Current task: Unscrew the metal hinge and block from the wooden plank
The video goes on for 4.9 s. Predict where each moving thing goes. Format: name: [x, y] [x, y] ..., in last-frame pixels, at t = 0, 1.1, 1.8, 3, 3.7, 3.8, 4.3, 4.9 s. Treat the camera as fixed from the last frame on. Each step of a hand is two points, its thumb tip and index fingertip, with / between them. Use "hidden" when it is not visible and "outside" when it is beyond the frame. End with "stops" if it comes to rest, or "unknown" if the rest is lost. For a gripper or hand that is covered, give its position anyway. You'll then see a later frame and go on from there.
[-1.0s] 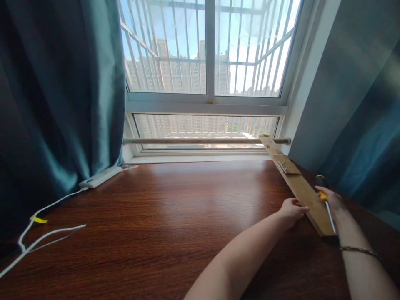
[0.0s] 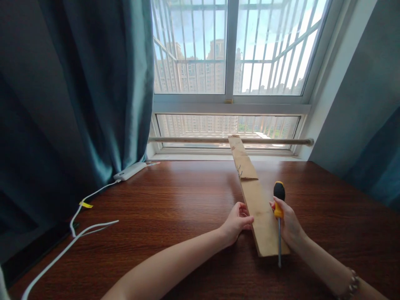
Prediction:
black and yellow screwdriver: [278, 212] [270, 208] [265, 168] [254, 173] [263, 161] [260, 158] [258, 158] [256, 160]
small wooden block: [248, 171] [242, 170] [242, 171] [227, 167] [222, 172] stops
left hand: [258, 219]/[249, 210] [249, 215]/[241, 207] [239, 180]/[231, 166] [236, 173]/[233, 167] [229, 173]/[228, 169] stops
right hand: [274, 199]/[274, 207] [265, 196]/[267, 206] [260, 162]/[263, 166] [250, 164]/[250, 170] [263, 159]/[264, 159] [259, 158]/[259, 154] [255, 158]/[255, 157] [253, 159]/[252, 158]

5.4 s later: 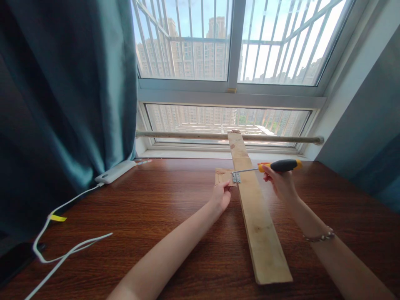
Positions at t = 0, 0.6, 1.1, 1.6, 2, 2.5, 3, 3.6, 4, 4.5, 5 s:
right hand: [263, 167]/[263, 166] [262, 167]/[264, 167] [263, 167]/[268, 161] [268, 166]/[267, 161] [266, 166]/[267, 168] [267, 168]/[267, 162] [264, 167]/[265, 164] [264, 167]/[267, 167] [266, 166]/[271, 168] [266, 165]/[270, 169] [264, 174]/[264, 161]

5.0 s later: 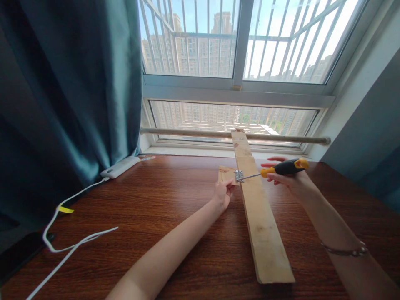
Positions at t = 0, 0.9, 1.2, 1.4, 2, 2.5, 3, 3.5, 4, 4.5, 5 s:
right hand: [269, 174]/[269, 160] [268, 168]/[271, 166] [272, 175]/[270, 167] [271, 173]/[270, 168] [270, 166]/[271, 168] [270, 166]/[272, 168] [271, 171]/[274, 161] [271, 169]/[272, 166] [277, 163]/[281, 167] [270, 166]/[273, 169] [268, 171]/[269, 168]

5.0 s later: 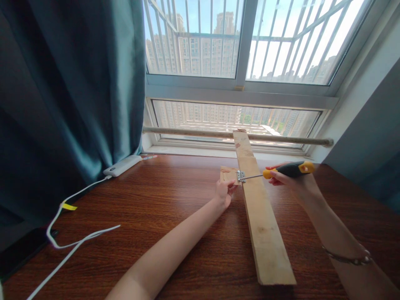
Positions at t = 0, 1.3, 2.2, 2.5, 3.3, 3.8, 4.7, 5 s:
black and yellow screwdriver: [274, 172] [274, 193] [272, 197] [272, 197] [271, 186] stops
right hand: [271, 172]/[271, 169] [266, 187]/[273, 190] [264, 191]/[274, 194] [264, 188]/[275, 196] [250, 172]/[251, 175] [241, 171]/[240, 172] stops

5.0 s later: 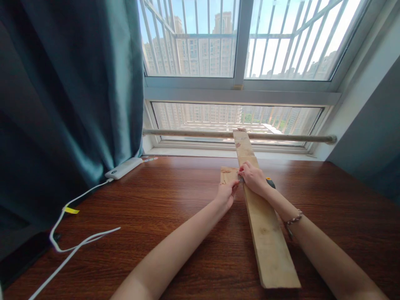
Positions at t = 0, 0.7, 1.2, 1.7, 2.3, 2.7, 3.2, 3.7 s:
right hand: [240, 172]/[241, 172] [241, 171]/[241, 171] [240, 172]/[240, 171] [244, 168]/[242, 169] [245, 177]/[244, 177] [242, 181]/[241, 181] stops

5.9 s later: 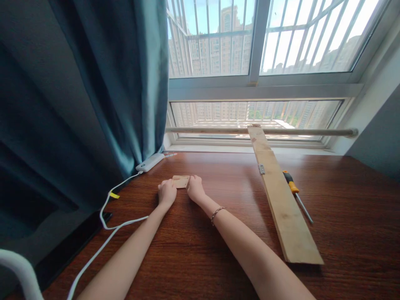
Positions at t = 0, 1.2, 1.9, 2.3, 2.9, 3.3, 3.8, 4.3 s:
black and yellow screwdriver: [294, 189] [294, 189] [294, 189] [294, 189] [294, 189] [296, 187] [308, 174] [310, 149]
small wooden block: [181, 182] [186, 178] [191, 179] stops
left hand: [173, 183]/[174, 182] [185, 184]/[190, 179] [192, 185]/[192, 185] [193, 188]/[193, 186] [193, 179]/[192, 179] [192, 177]/[187, 174] [220, 176]/[220, 172] [261, 163]/[264, 165]
right hand: [190, 185]/[188, 181] [198, 175]/[193, 172] [298, 172]/[295, 174] [296, 174]/[294, 175] [295, 174]/[293, 175] [291, 177]/[292, 178] [301, 166]/[305, 171] [306, 147]/[307, 148]

